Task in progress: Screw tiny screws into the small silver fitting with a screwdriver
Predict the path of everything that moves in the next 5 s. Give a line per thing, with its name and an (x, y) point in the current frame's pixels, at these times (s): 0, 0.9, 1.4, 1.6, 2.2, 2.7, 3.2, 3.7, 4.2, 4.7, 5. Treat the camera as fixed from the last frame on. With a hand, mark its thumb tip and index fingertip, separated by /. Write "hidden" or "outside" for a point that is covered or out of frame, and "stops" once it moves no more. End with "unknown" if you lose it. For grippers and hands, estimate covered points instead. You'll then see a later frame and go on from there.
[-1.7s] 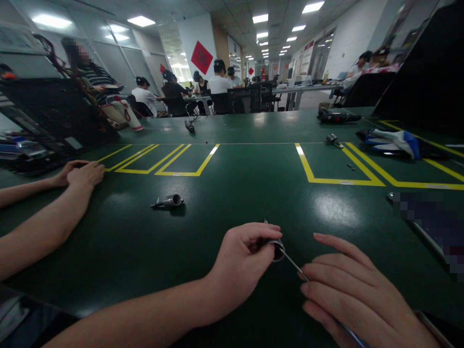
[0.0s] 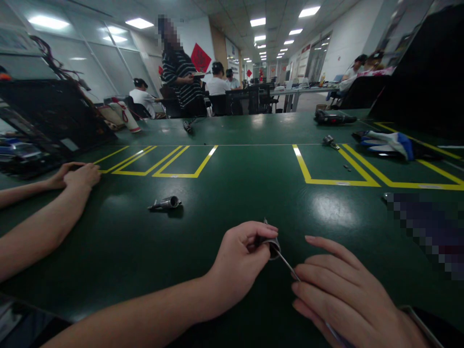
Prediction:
small silver fitting: (271, 247) (261, 224) (234, 173) (233, 167) (235, 166) (237, 167) hidden hidden hidden (267, 223) (264, 218)
purple-handled screwdriver: (310, 299) (325, 291) (282, 239) (275, 220) (276, 222) (275, 223) (276, 224) (281, 221) (288, 209) stops
left hand: (270, 248)/(280, 240) (265, 228)/(266, 212) (234, 174)/(236, 167) (233, 168)/(235, 163) (234, 166)/(239, 163) (242, 167)/(237, 157) (247, 172)/(244, 162) (253, 182)/(250, 184) (280, 236)/(269, 231) (283, 232)/(267, 225) (273, 228)/(268, 217)
right hand: (306, 292)/(301, 306) (308, 278)/(292, 274) (284, 241)/(267, 236) (272, 221)/(261, 219) (272, 225)/(261, 224) (273, 224)/(261, 225) (273, 225)/(261, 225) (275, 220)/(268, 222) (277, 209)/(273, 212) (277, 206)/(273, 207) (276, 205)/(272, 207)

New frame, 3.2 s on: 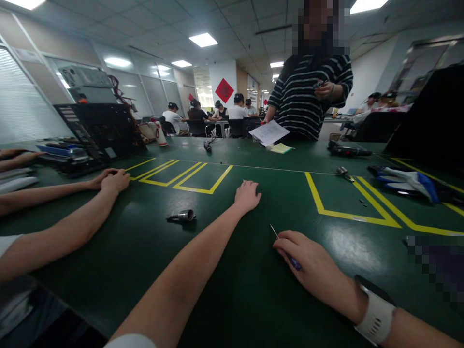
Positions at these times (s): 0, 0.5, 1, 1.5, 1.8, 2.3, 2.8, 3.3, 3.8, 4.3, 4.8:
small silver fitting: hidden hidden hidden (279, 249) (275, 243) (260, 222) (263, 228) (268, 235) (264, 228) stops
purple-handled screwdriver: (287, 251) (293, 249) (301, 238) (301, 234) (301, 235) (314, 242) (301, 257) (304, 245) (301, 238) (303, 242) (303, 243)
left hand: (260, 194)/(258, 185) (267, 205)/(263, 206) (291, 265)/(280, 258) (295, 261)/(278, 251) (284, 255)/(279, 243) (264, 227)/(263, 221) (270, 231)/(268, 229) (270, 238)/(272, 237) (272, 233)/(270, 231) stops
right hand: (285, 252)/(273, 251) (287, 247)/(280, 248) (290, 236)/(285, 238) (290, 232)/(285, 234) (288, 232)/(285, 233) (303, 236)/(295, 233) (290, 254)/(283, 254) (289, 241)/(285, 250) (290, 237)/(282, 234) (290, 241)/(283, 242) (291, 240)/(285, 240)

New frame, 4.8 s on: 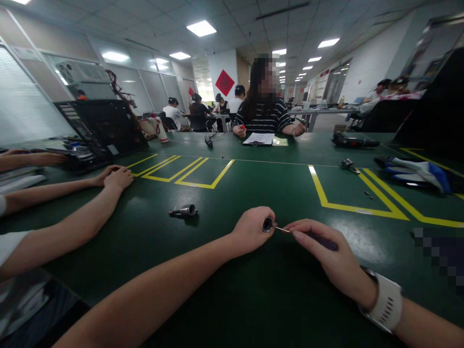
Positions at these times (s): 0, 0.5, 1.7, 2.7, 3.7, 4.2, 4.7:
purple-handled screwdriver: (306, 236) (303, 229) (307, 232) (304, 245) (299, 228) (302, 231) (299, 229)
left hand: (274, 227)/(273, 226) (273, 228)/(272, 225) (263, 231)/(268, 226) (270, 233)/(272, 232) (272, 228)/(270, 227) (270, 229)/(270, 229) (273, 226)/(268, 225)
right hand: (293, 233)/(287, 233) (293, 226)/(287, 227) (293, 225)/(290, 230) (290, 242)/(284, 246) (296, 223)/(290, 227) (293, 227)/(288, 230) (296, 222)/(291, 227)

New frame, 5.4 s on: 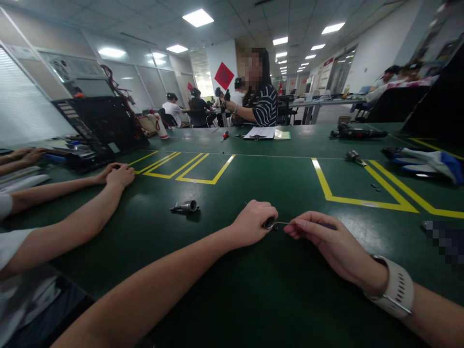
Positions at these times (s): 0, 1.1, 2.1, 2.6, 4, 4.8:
small silver fitting: (268, 223) (255, 200) (267, 217) (268, 220) (269, 220) (271, 229)
purple-handled screwdriver: (304, 224) (283, 237) (303, 235) (302, 229) (300, 225) (301, 216)
left hand: (272, 223)/(272, 225) (256, 203)/(260, 198) (271, 218)/(271, 218) (270, 222)/(273, 222) (268, 219)/(271, 221) (278, 237)/(280, 229)
right hand: (296, 220)/(291, 225) (285, 243)/(272, 241) (295, 233)/(282, 236) (298, 222)/(291, 231) (301, 217)/(297, 224) (294, 219)/(287, 212)

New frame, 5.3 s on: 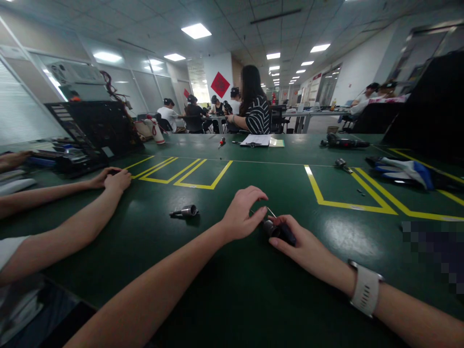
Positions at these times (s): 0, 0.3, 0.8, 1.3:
small silver fitting: (268, 226) (255, 227) (274, 197) (321, 183)
purple-handled screwdriver: (281, 225) (266, 230) (280, 195) (326, 187)
left hand: (264, 209)/(268, 202) (225, 178)/(225, 177) (204, 185)/(201, 187) (200, 197)/(193, 202)
right hand: (272, 240)/(271, 226) (267, 243)/(258, 237) (278, 206)/(273, 202) (320, 188)/(320, 187)

